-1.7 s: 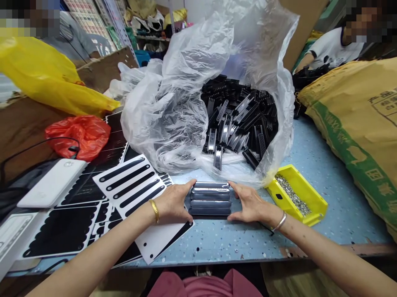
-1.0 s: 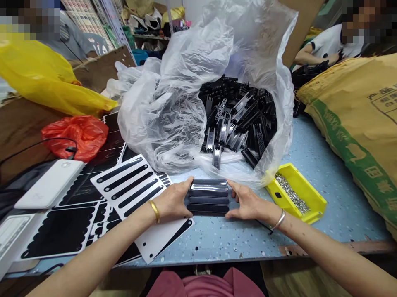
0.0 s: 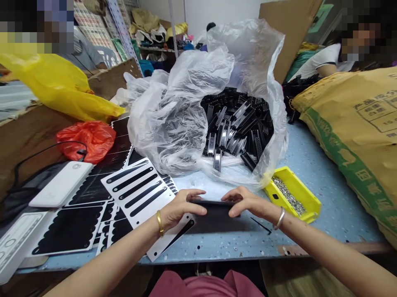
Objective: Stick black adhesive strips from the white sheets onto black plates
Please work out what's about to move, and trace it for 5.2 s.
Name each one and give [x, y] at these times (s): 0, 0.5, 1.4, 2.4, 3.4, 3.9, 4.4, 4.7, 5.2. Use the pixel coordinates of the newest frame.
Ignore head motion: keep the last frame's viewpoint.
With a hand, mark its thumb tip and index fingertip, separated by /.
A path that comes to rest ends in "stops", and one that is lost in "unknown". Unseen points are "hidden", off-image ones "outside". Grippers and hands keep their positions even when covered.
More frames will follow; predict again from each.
set of black perforated plates: [214, 211] [214, 199] [217, 191] [214, 188] [214, 192] [215, 194] [215, 202] stops
left hand: [205, 208]/[207, 192] [204, 174]/[207, 193] [212, 185]/[201, 192] [194, 195]/[197, 190] [196, 198]/[194, 198] [200, 178]/[203, 172] [192, 185]/[196, 178] [196, 187]/[195, 176] [196, 217]/[202, 199]
right hand: [229, 210]/[224, 202] [226, 182]/[220, 198] [218, 172]/[228, 185] [228, 199]/[224, 190] [230, 201]/[231, 203] [233, 175]/[225, 177] [240, 185]/[236, 189] [238, 201]/[240, 195] [230, 218]/[227, 203]

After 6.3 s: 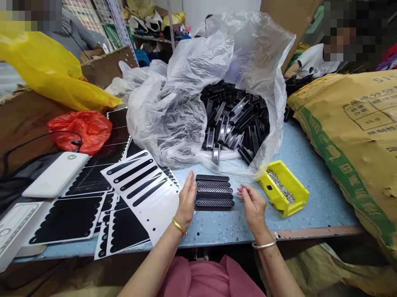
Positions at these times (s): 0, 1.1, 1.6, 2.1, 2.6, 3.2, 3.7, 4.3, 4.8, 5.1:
white backing sheet with black strips: [145, 193] [145, 193] [145, 193] [160, 228] [174, 235] [176, 237] [178, 239] [179, 247] [136, 220] [88, 179]
black adhesive strip: [149, 192] [149, 192] [149, 192] [149, 192] [149, 192] [149, 192] [177, 233] [180, 238] [210, 257] [208, 251]
left hand: [196, 182]/[193, 170] [202, 186]/[198, 175] [179, 244]/[177, 214] [166, 293]/[187, 277] [158, 264]/[159, 266] [164, 260]/[164, 254] [166, 263]/[167, 257] [168, 266]/[168, 264] [88, 223]/[79, 226] [52, 175]/[40, 181]
right hand: [242, 189]/[239, 186] [234, 186]/[226, 180] [239, 207]/[234, 202] [200, 238]/[194, 234] [198, 241]/[192, 248] [179, 246]/[180, 245] [172, 247]/[174, 241] [178, 238]/[179, 244] [238, 256]/[234, 242] [228, 257]/[228, 238]

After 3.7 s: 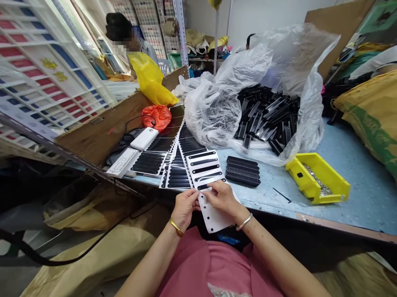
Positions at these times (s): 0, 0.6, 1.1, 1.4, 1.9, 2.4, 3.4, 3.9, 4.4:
white backing sheet with black strips: [210, 188] [211, 190] [186, 165] [165, 136] [165, 151] stops
black adhesive strip: [210, 184] [213, 183] [236, 188] [235, 185] [268, 175] [262, 166] [241, 154] [241, 167] [240, 168]
left hand: [203, 192]/[202, 193] [204, 193]/[203, 195] [169, 150]/[165, 150] [157, 123]/[153, 125] [159, 158]/[155, 154] [206, 153]/[203, 147] [228, 156]/[231, 155] [227, 175]/[226, 170] [227, 175]/[228, 172]
right hand: [205, 192]/[206, 190] [211, 182]/[212, 187] [257, 184]/[255, 182] [249, 191]/[250, 185] [287, 181]/[290, 179] [279, 171]/[281, 170] [254, 152]/[256, 153] [256, 171]/[257, 171] [254, 174]/[255, 174]

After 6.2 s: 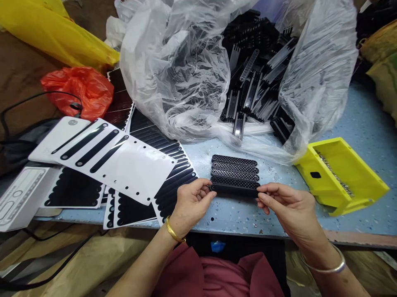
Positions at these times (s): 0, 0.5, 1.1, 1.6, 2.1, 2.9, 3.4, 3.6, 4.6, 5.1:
left hand: [215, 192]/[214, 186] [212, 188]/[215, 187] [213, 185]/[215, 189] [215, 185]/[214, 190] stops
right hand: [258, 193]/[258, 191] [257, 193]/[258, 191] [258, 192]/[258, 191] [257, 193]/[257, 189] [259, 192]/[257, 195] [259, 191]/[259, 199] [262, 193]/[261, 200] [259, 190]/[261, 197] [257, 190]/[258, 196] [258, 188]/[262, 196]

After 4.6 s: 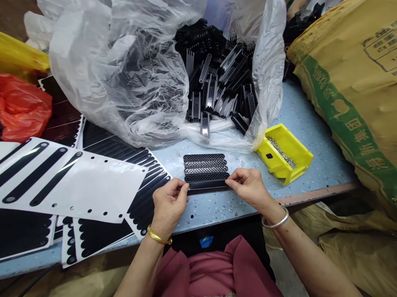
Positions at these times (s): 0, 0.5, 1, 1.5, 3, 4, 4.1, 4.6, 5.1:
white backing sheet with black strips: [65, 180] [65, 180] [65, 180] [65, 180] [127, 195] [139, 205] [140, 206] [131, 202] [131, 202]
black adhesive strip: [56, 179] [56, 179] [56, 179] [56, 179] [119, 182] [228, 174] [228, 175] [216, 172] [208, 179]
left hand: [189, 183]/[189, 189] [190, 184]/[190, 188] [214, 217]/[231, 195] [197, 211]/[208, 186] [92, 211]/[99, 210] unknown
right hand: [227, 180]/[228, 185] [227, 179]/[231, 185] [228, 181]/[228, 188] [226, 182]/[229, 191] [96, 210]/[96, 216] [251, 184]/[250, 174] [251, 182]/[251, 177] [235, 178]/[237, 174] [228, 182]/[230, 178]

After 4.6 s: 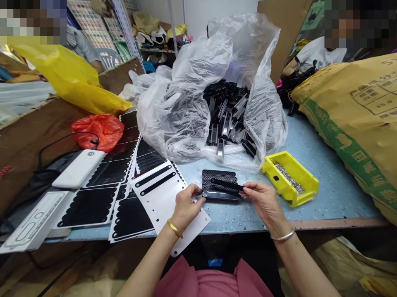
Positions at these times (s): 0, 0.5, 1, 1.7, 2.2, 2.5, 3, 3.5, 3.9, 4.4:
black adhesive strip: [228, 184] [221, 189] [218, 188] [217, 187] [218, 187] stops
left hand: [203, 196]/[202, 193] [200, 190]/[201, 187] [203, 191]/[205, 187] [202, 190]/[206, 188] [203, 185]/[204, 191] [203, 186]/[204, 191] [207, 185]/[205, 190] stops
right hand: [243, 188]/[245, 186] [237, 190]/[240, 189] [233, 188]/[235, 186] [232, 187]/[234, 186] [233, 187]/[234, 186] [233, 187]/[234, 186] [233, 186]/[235, 186] [235, 187]/[236, 188] stops

